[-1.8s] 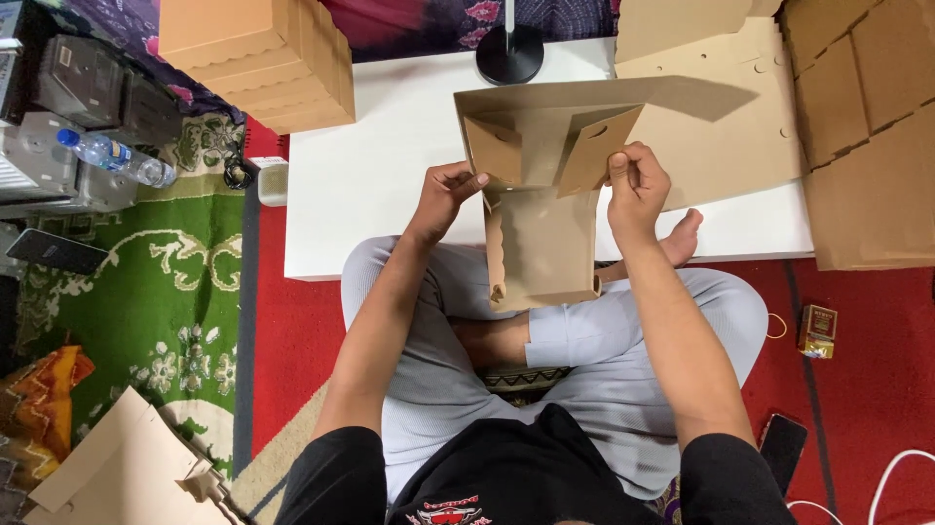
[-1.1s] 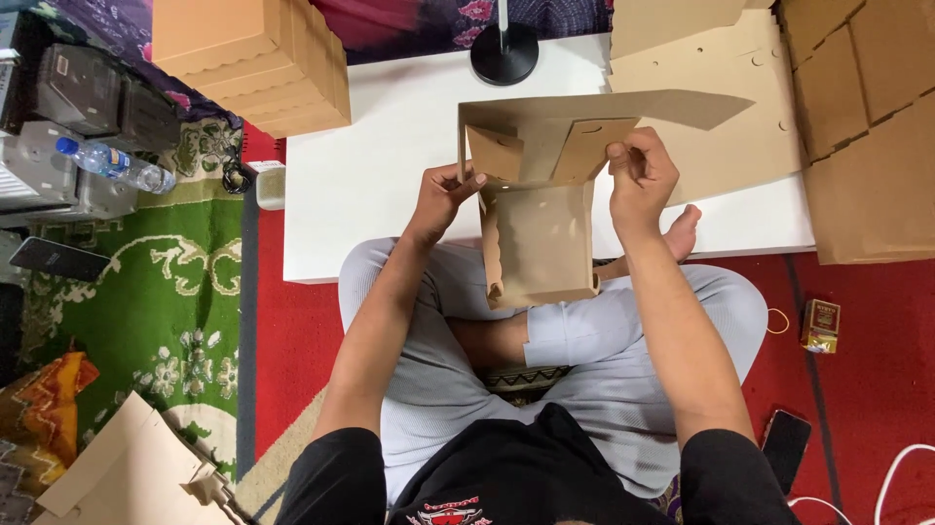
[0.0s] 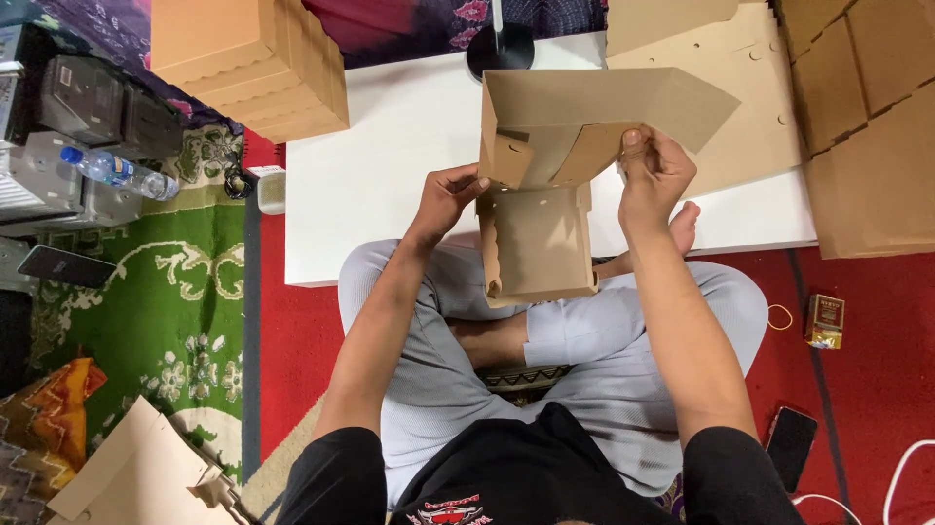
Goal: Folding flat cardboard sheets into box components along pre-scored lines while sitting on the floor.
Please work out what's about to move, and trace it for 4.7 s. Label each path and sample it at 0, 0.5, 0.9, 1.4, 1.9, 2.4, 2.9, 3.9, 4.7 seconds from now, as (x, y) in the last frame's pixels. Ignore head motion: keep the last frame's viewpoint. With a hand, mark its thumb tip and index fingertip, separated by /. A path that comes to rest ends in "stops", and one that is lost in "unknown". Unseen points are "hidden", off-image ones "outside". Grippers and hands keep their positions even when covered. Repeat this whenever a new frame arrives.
brown die-cut cardboard box blank: (541, 181) (540, 188) (540, 196) (539, 208) (540, 211) (540, 215) (503, 166) (456, 106) (473, 122)
left hand: (497, 180)/(501, 162) (490, 181)/(495, 164) (482, 184)/(487, 175) (485, 183)/(482, 193) (499, 182)/(489, 201) (493, 186)/(496, 176) (447, 150)/(449, 141) (415, 164)/(410, 155) (435, 183)/(431, 168)
right hand: (629, 131)/(625, 137) (630, 148)/(615, 172) (629, 153)/(611, 168) (611, 175)/(620, 173) (636, 165)/(626, 166) (680, 159)/(653, 162) (631, 141)/(667, 97) (532, 184)/(567, 162) (542, 183)/(564, 165)

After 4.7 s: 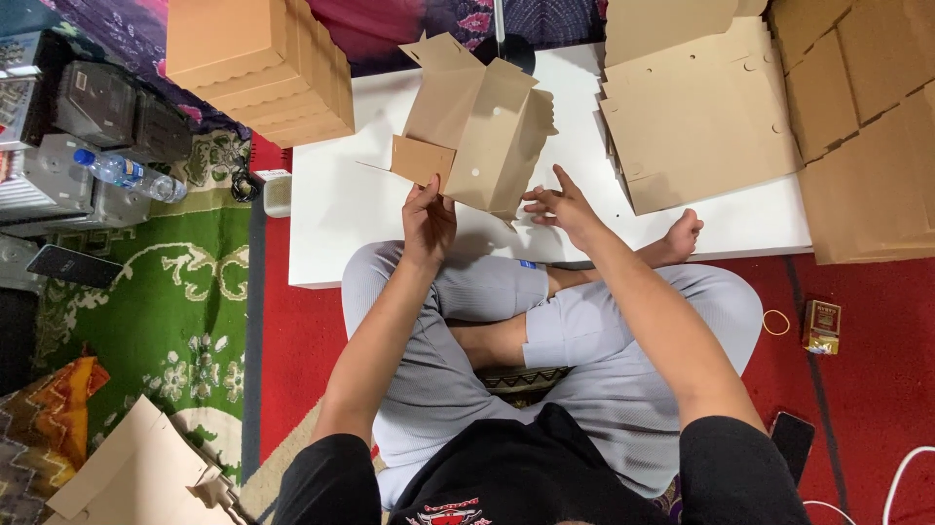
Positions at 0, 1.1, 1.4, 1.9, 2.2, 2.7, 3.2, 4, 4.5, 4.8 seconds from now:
brown die-cut cardboard box blank: (470, 128) (496, 127) (490, 135) (491, 155) (497, 152) (507, 167) stops
left hand: (433, 187)/(430, 172) (438, 188)/(434, 176) (439, 191)/(434, 174) (447, 174)/(398, 166) (503, 200)/(503, 188) (524, 231)/(525, 230) (527, 232)/(526, 211) (519, 222)/(509, 202) (516, 219)/(515, 212) (517, 239)/(518, 194)
right hand: (535, 186)/(558, 170) (595, 146)/(594, 142) (603, 142)/(603, 134) (607, 144)/(608, 133) (618, 142)/(619, 130) (617, 145)/(617, 132) (617, 140)/(616, 124) stops

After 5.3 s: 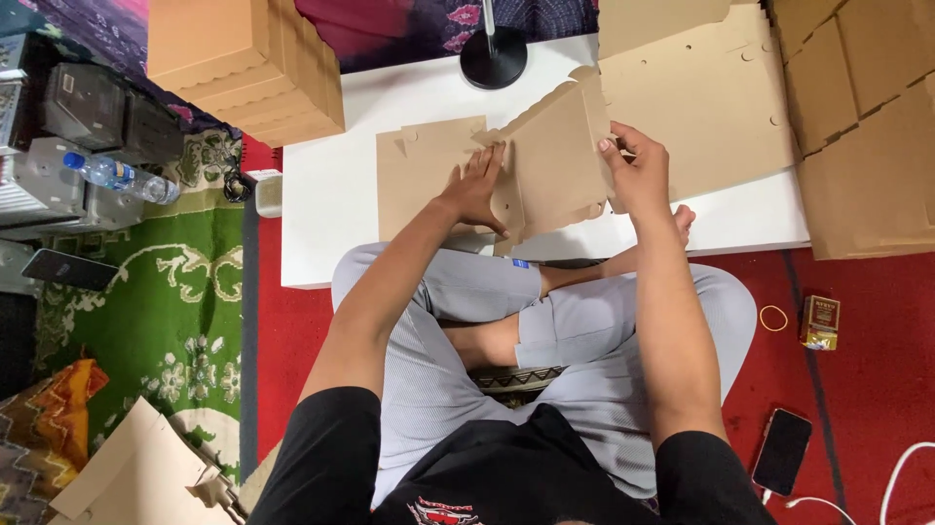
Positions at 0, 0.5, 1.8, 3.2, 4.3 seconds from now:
brown die-cut cardboard box blank: (504, 169) (510, 166) (469, 170) (466, 176) (457, 174)
left hand: (509, 239)/(503, 143) (523, 239)/(523, 136) (506, 219)/(513, 171) (432, 219)/(425, 164) (500, 225)/(480, 173)
right hand: (602, 141)/(606, 124) (596, 142)/(597, 125) (496, 215)/(519, 151) (511, 229)/(503, 197) (502, 215)/(508, 189)

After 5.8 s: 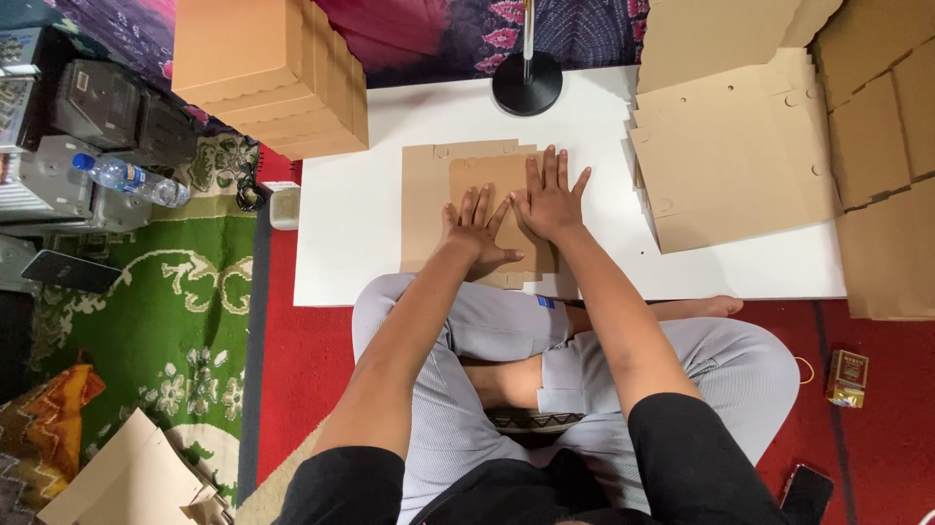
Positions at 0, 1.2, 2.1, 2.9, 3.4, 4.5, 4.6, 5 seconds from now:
right hand: (513, 190)/(530, 160) (522, 242)/(534, 211) (539, 283)/(541, 241) (545, 274)/(549, 248) (539, 239)/(548, 213) (550, 260)/(534, 175) stops

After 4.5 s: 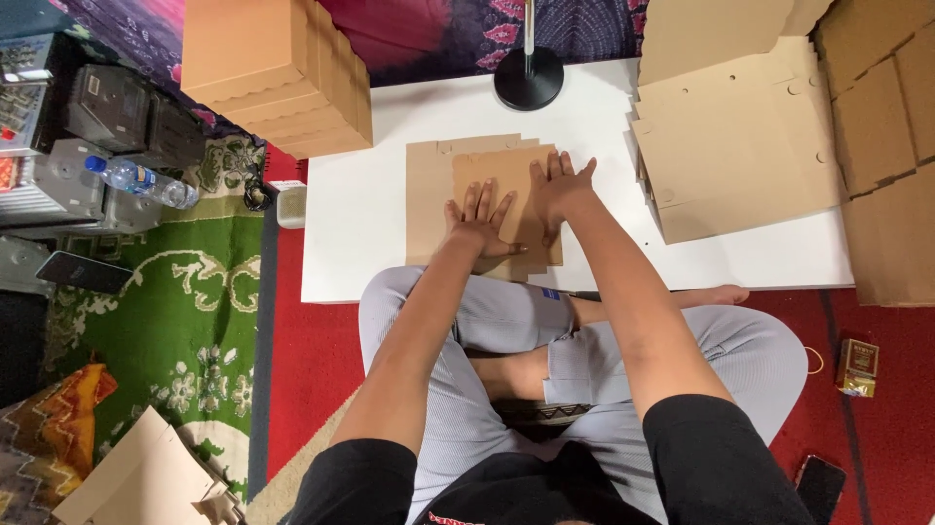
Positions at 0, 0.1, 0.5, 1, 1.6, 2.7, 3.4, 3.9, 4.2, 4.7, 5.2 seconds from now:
right hand: (551, 249)/(534, 166) (554, 250)/(534, 165) (556, 247)/(532, 171) (548, 232)/(532, 186) (559, 235)/(554, 237) (546, 271)/(548, 243) (553, 244)/(548, 214) (553, 218)/(552, 189) (542, 217)/(553, 171) (547, 214)/(553, 163) (547, 218)/(553, 173)

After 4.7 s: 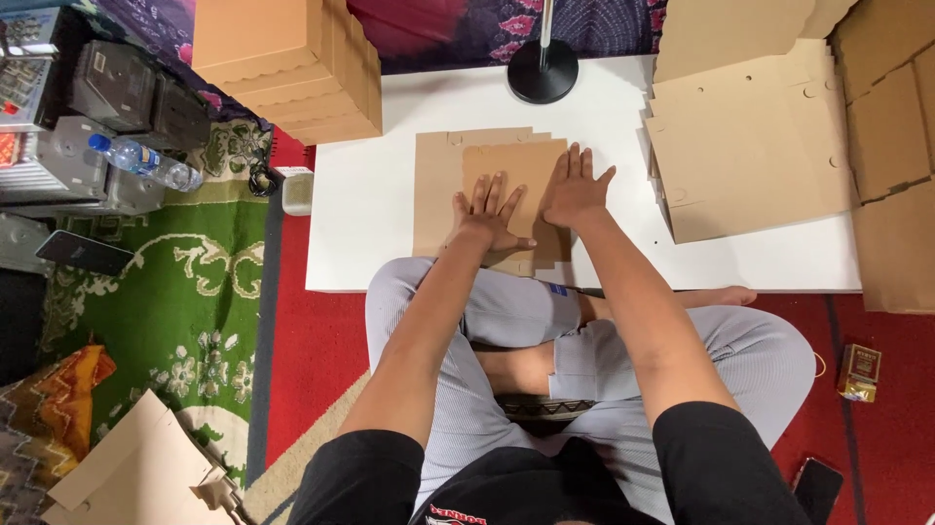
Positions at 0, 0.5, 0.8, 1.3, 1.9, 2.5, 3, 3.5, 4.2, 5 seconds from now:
left hand: (539, 244)/(521, 188) (538, 244)/(521, 189) (540, 246)/(521, 189) (539, 246)/(521, 190) (537, 247)/(522, 189) (539, 247)/(521, 190) (540, 245)/(521, 188) (540, 242)/(520, 187) (542, 243)/(520, 188) (542, 209)/(527, 173)
right hand: (557, 208)/(565, 157) (557, 212)/(565, 167) (566, 219)/(565, 179) (566, 232)/(567, 201) (562, 250)/(568, 222) (550, 263)/(568, 236) (554, 264)/(569, 229) (560, 255)/(569, 211) (565, 253)/(570, 205) (582, 218)/(595, 190)

